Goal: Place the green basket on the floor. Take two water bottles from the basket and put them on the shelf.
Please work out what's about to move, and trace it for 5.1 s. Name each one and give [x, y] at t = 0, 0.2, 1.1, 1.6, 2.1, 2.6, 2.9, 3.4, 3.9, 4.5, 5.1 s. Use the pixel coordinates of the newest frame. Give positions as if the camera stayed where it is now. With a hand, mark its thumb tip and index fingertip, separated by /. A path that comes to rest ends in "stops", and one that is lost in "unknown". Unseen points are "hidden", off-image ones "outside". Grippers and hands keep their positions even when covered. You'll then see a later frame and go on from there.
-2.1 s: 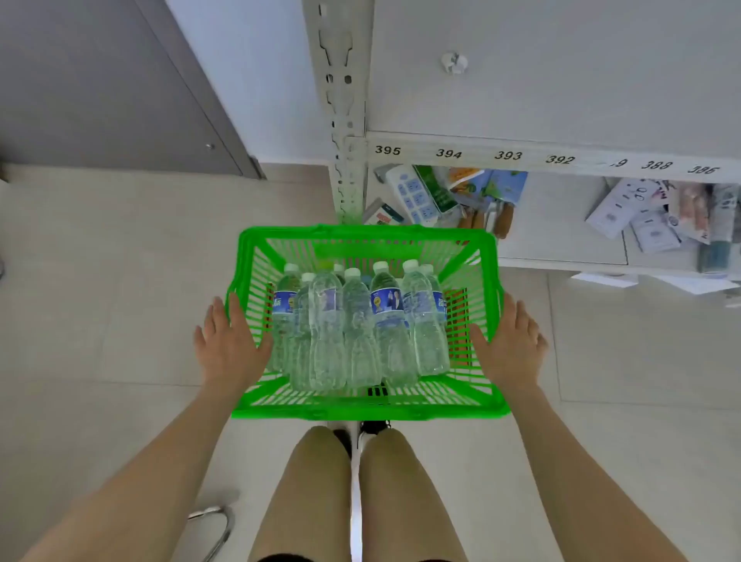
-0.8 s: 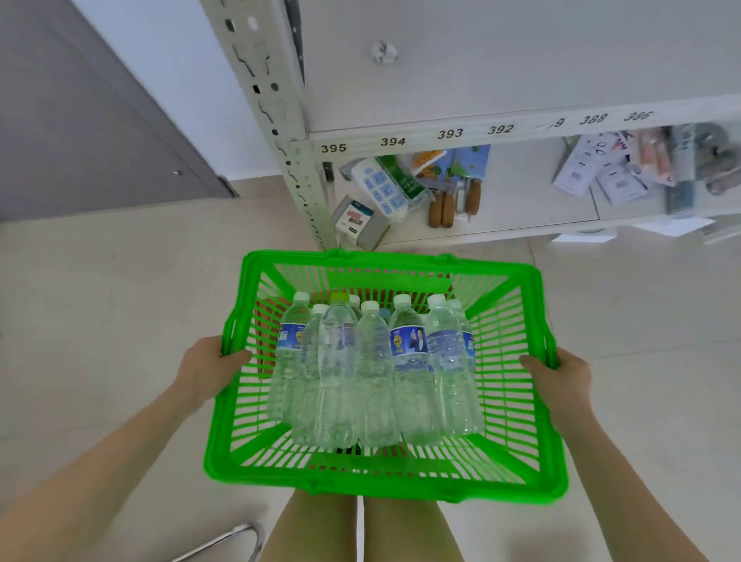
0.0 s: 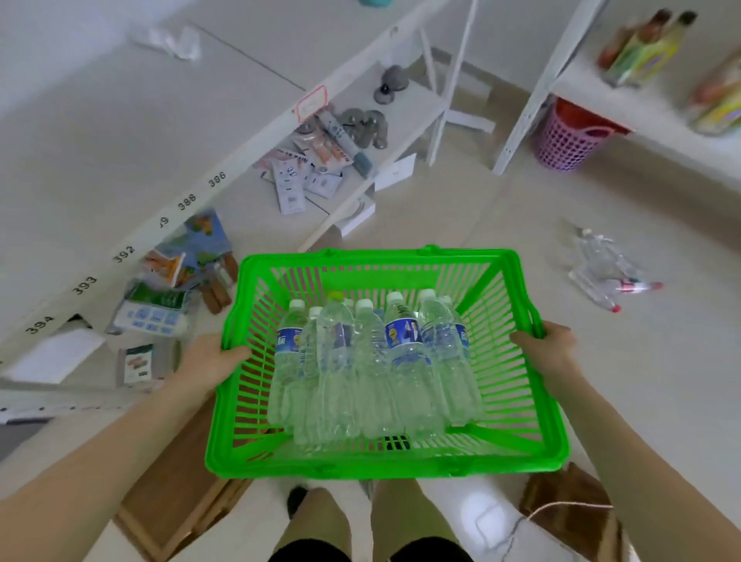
green plastic shopping basket: [384, 362] [437, 315] [584, 187] [586, 171] [549, 198] [542, 205] [542, 203] [559, 186] [565, 167] stops
clear water bottle with green cap: [336, 366] [336, 366] [336, 366] [336, 366] [336, 366] [336, 366] [336, 366] [336, 366] [336, 366] [336, 366] [522, 199]
blue-label water bottle with marked white cap: [410, 365] [410, 365] [410, 365] [410, 365] [410, 365] [410, 365] [410, 365] [410, 365] [410, 365] [410, 365] [549, 212]
left hand: [251, 353]/[245, 362] [322, 284]/[314, 292] [503, 140]/[496, 144] [524, 134]/[515, 136] [502, 169]/[494, 171] [496, 177]/[491, 178] [498, 176]/[488, 178] [515, 171]/[502, 161] [535, 168]/[527, 155] [528, 189]/[519, 176] [530, 205]/[515, 193]
right hand: [514, 337]/[523, 343] [562, 310]/[570, 318] [681, 221]/[687, 227] [660, 201]/[667, 203] [606, 220]/[612, 224] [596, 223]/[598, 231] [595, 222]/[597, 232] [605, 214]/[613, 218] [594, 188]/[608, 187] [555, 198]/[573, 196] [540, 214]/[558, 208]

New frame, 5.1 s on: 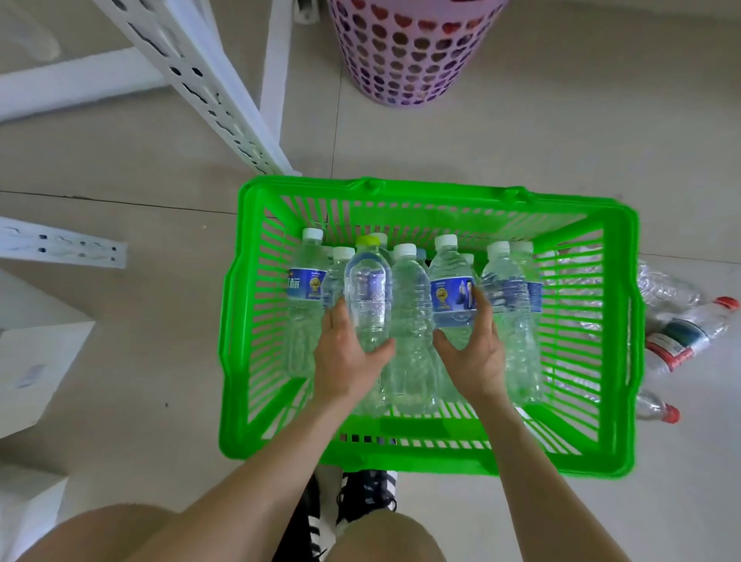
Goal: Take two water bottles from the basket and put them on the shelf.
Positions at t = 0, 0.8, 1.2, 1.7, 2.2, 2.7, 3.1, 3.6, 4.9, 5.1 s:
clear water bottle with green cap: [368, 319] [326, 385] [258, 527] hidden hidden hidden hidden hidden hidden hidden
blue-label water bottle with marked white cap: [454, 315] [457, 374] [518, 496] hidden hidden hidden hidden hidden hidden hidden
left hand: [397, 337]/[344, 296] [359, 387]/[322, 346] [328, 488]/[298, 388] unknown
right hand: [435, 332]/[470, 288] [444, 373]/[443, 360] [478, 469]/[461, 403] unknown

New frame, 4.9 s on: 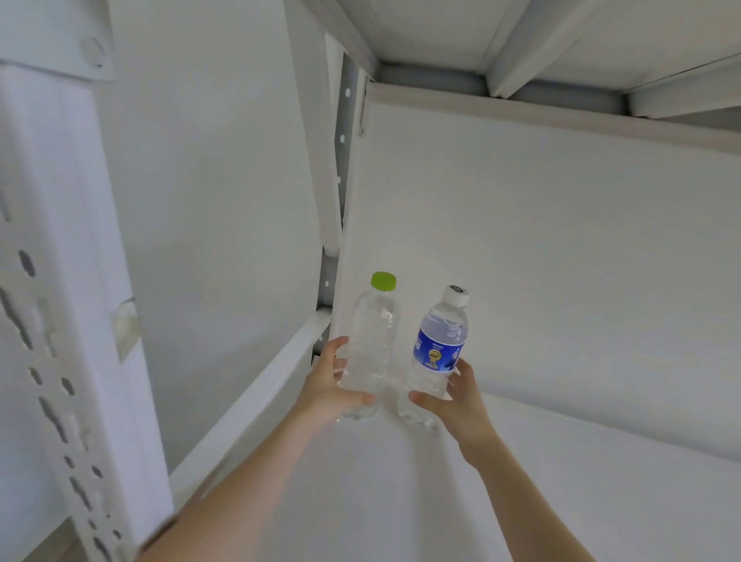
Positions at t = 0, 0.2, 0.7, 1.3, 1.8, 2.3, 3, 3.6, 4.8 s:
clear water bottle with green cap: [368, 348] [370, 343] [371, 325] [373, 311] stops
blue-label water bottle with marked white cap: [435, 357] [432, 354] [412, 337] [412, 330] stops
left hand: [379, 399]/[354, 340] [375, 403]/[354, 356] [372, 378]/[349, 336] [357, 394]/[345, 356] [385, 535]/[373, 460] outside unknown
right hand: [409, 397]/[436, 356] [408, 393]/[430, 361] [392, 373]/[413, 344] [422, 408]/[446, 368] [477, 536]/[498, 463] outside unknown

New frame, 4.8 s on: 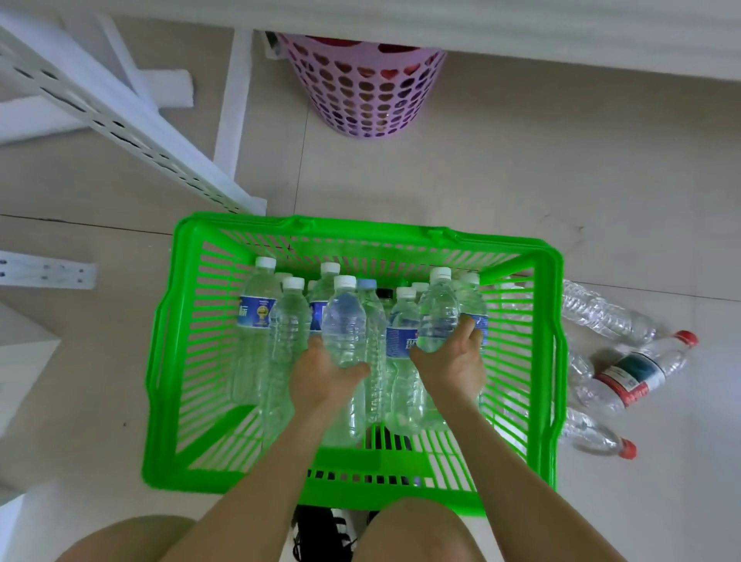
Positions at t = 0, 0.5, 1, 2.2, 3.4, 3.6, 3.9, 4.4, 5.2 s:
unlabeled water bottle with white cap: [344, 359] [334, 371] [297, 445] hidden hidden hidden hidden hidden hidden
unlabeled water bottle with white cap: [438, 342] [430, 358] [506, 436] hidden hidden hidden hidden hidden hidden
left hand: [369, 360]/[316, 336] [364, 373]/[303, 340] [362, 459]/[276, 395] unknown
right hand: [407, 348]/[457, 325] [404, 358]/[453, 321] [447, 444]/[532, 348] unknown

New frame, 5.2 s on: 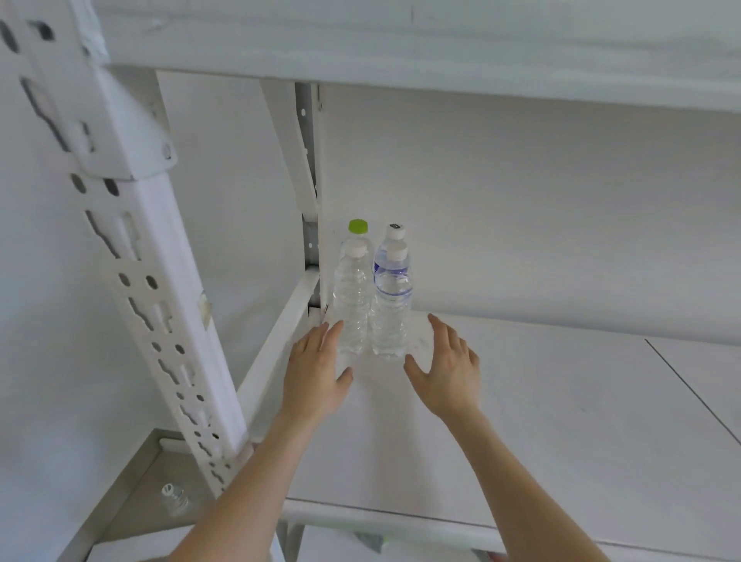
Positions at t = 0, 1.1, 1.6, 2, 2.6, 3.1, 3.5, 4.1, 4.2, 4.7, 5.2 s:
left hand: [349, 368]/[336, 323] outside outside outside outside outside outside outside outside outside outside
right hand: [406, 355]/[434, 317] outside outside outside outside outside outside outside outside outside outside

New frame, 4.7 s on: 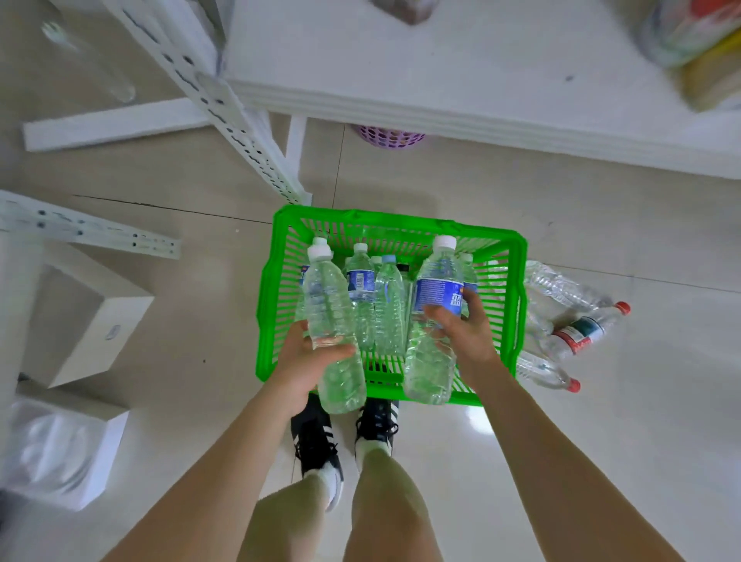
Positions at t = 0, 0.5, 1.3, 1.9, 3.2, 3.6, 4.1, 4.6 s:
unlabeled water bottle with white cap: [331, 328] [309, 416] hidden hidden hidden hidden hidden hidden
blue-label water bottle with white cap: [435, 321] [505, 379] hidden hidden hidden hidden hidden hidden
left hand: [361, 348]/[323, 325] [364, 458]/[306, 388] unknown
right hand: [424, 308]/[449, 289] [475, 359]/[522, 305] unknown

